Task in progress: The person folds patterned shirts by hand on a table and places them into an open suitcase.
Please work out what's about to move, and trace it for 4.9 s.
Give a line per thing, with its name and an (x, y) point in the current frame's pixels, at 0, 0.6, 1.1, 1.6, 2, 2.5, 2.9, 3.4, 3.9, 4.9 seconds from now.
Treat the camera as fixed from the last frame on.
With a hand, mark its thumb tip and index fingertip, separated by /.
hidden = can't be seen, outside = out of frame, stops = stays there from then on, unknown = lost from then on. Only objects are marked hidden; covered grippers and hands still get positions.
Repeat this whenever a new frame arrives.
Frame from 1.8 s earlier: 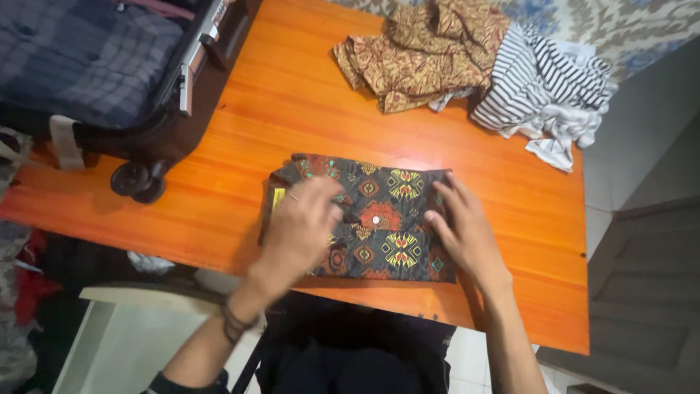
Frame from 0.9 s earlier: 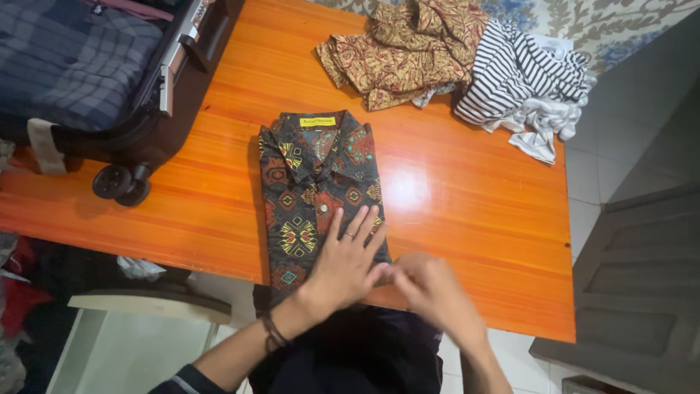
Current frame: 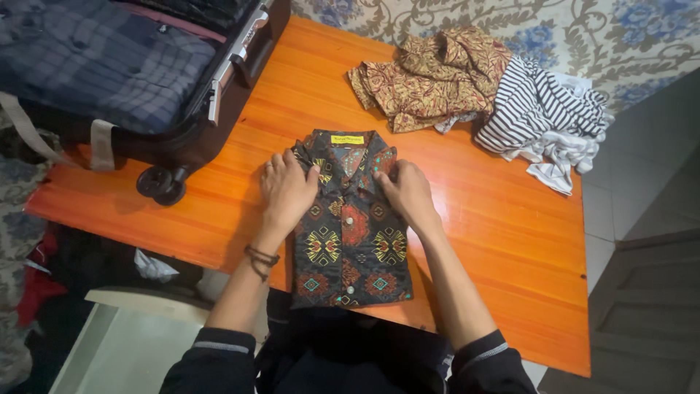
dark multicolored patterned shirt: (350, 219) (341, 196) (240, 84) (124, 48) (130, 52) (120, 63) (120, 41) stops
tan and maroon batik shirt: (435, 80) (435, 80) (435, 80) (435, 80) (435, 80) (435, 80) (435, 80) (435, 80) (429, 68) (439, 40)
left hand: (315, 168)/(285, 152) (305, 161)/(311, 139) (185, 49)/(204, 55) outside (13, 54)/outside (58, 29)/(59, 14) (17, 8)/outside (402, 118)/(408, 93) (407, 122)/(414, 98) (381, 64)/(381, 30)
right hand: (377, 174)/(394, 178) (384, 152)/(390, 142) (319, 67)/(323, 39) (203, 33)/(208, 27) (213, 21)/(229, 16) (157, 118)/(152, 66) (195, 83)/(194, 53) (436, 109)/(442, 91) (464, 84)/(471, 79) (478, 72)/(477, 85)

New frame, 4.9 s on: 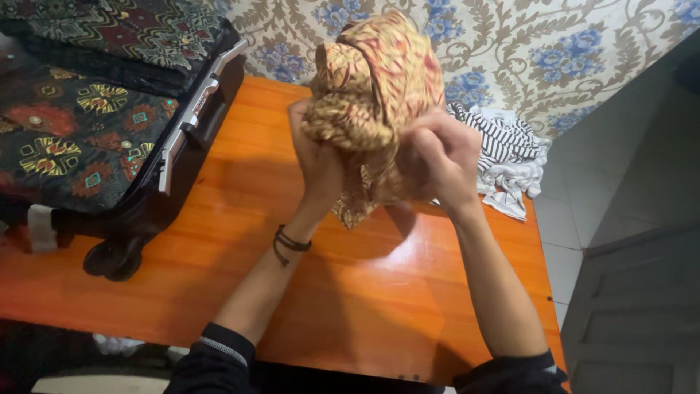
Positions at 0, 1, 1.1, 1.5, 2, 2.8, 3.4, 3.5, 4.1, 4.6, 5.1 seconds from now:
tan and maroon batik shirt: (372, 115) (403, 275) (405, 282) (400, 280) (394, 288) (394, 271) (391, 260) (386, 267) (425, 269) (393, 273) (379, 330)
left hand: (330, 132)/(324, 105) (377, 267)/(367, 211) (376, 267)/(370, 207) (383, 255)/(372, 221) (394, 272)/(380, 241) (359, 223)/(355, 214) (320, 163)/(334, 151) (320, 166)/(335, 159) (271, 202)/(280, 177) (278, 222)/(280, 214) (321, 299)/(324, 288)
right hand: (411, 132)/(413, 142) (474, 277)/(468, 250) (476, 279)/(467, 251) (461, 261)/(464, 237) (418, 301)/(426, 264) (460, 259)/(454, 246) (485, 186)/(473, 187) (476, 195)/(481, 179) (500, 245)/(504, 221) (499, 239)/(495, 242) (430, 341)/(436, 352)

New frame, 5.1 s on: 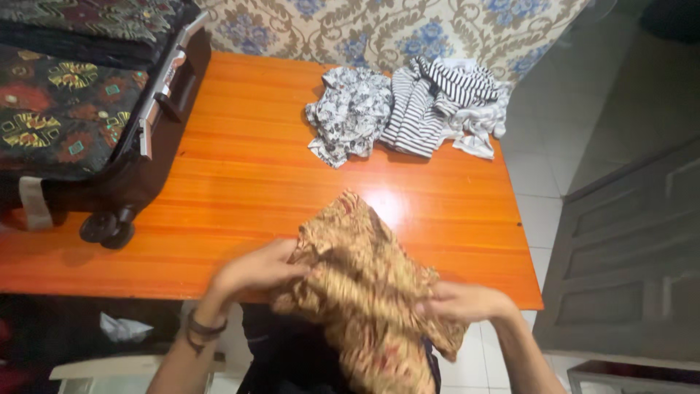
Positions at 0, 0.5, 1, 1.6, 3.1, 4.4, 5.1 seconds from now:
tan and maroon batik shirt: (366, 290) (397, 274) (373, 260) (367, 254) (360, 259) (354, 265) (352, 270)
left hand: (309, 266)/(312, 256) (248, 247)/(240, 248) (212, 222)/(225, 193) (288, 258)/(256, 231) (277, 269)/(256, 264) (236, 271)/(233, 255) (271, 238)/(271, 228)
right hand: (420, 298)/(428, 308) (586, 191)/(573, 203) (526, 208)/(522, 201) (428, 268)/(451, 258) (449, 268)/(470, 288) (491, 281)/(497, 268) (484, 256)/(489, 250)

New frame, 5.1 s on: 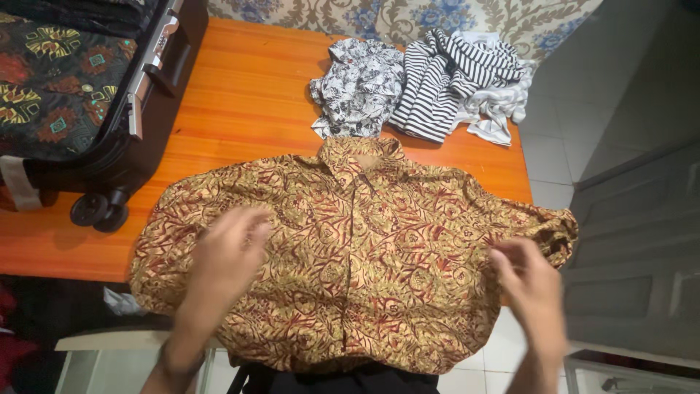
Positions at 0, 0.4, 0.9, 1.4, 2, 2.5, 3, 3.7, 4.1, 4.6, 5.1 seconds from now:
tan and maroon batik shirt: (350, 260) (348, 255) (347, 247) (347, 246) (342, 242) (344, 242) (353, 241) (352, 241) (354, 249) stops
left hand: (264, 225)/(264, 213) (379, 152)/(374, 137) (369, 127)/(375, 115) (430, 186)/(433, 175) (441, 208)/(442, 190) (445, 211)/(446, 186) (370, 143)/(360, 119) (356, 110)/(352, 102) (315, 143)/(309, 144) (339, 175)/(333, 156) (326, 188)/(314, 154)
right hand: (493, 251)/(499, 243) (404, 233)/(423, 207) (403, 233)/(420, 207) (471, 234)/(477, 221) (573, 261)/(589, 255) (582, 256)/(594, 221) (406, 183)/(429, 160) (406, 189)/(427, 162) (408, 188)/(428, 162) (407, 188)/(427, 164) (378, 209)/(394, 173)

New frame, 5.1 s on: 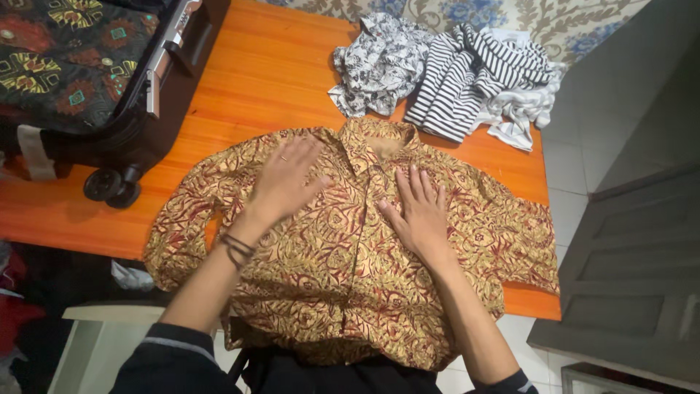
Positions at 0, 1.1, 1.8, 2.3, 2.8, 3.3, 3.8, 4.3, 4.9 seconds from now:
tan and maroon batik shirt: (352, 246) (356, 242) (358, 243) (370, 245) (367, 233) stops
left hand: (331, 179)/(321, 143) (357, 215)/(351, 186) (232, 260)/(215, 254) (219, 207)/(211, 207) (222, 122)/(204, 118) (256, 171)/(229, 141) (248, 217)/(245, 220) (237, 223)/(229, 215) (386, 180)/(393, 153)
right hand: (382, 204)/(401, 169) (450, 229)/(469, 208) (492, 298)/(506, 307) (546, 256)/(544, 264) (558, 170)/(569, 172) (506, 197)/(536, 184) (516, 246)/(505, 252) (496, 256)/(505, 255) (393, 198)/(400, 166)

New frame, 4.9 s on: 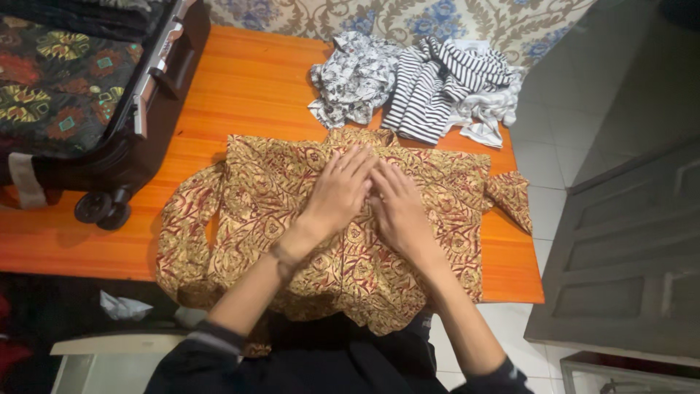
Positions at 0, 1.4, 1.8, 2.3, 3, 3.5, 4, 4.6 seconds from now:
tan and maroon batik shirt: (348, 230) (343, 227) (334, 237) (340, 231) (352, 237) (361, 276) (348, 233) (343, 226)
left hand: (364, 182)/(368, 156) (363, 172)/(363, 146) (308, 201)/(307, 180) (232, 240)/(209, 226) (175, 247)/(174, 239) (169, 227)/(172, 220) (242, 184)/(224, 176) (347, 226)/(350, 215)
right hand: (372, 198)/(375, 168) (375, 205)/(390, 172) (448, 229)/(467, 211) (466, 256)/(472, 266) (560, 255)/(557, 256) (598, 258)/(589, 252) (465, 174)/(473, 179) (364, 279)/(369, 250)

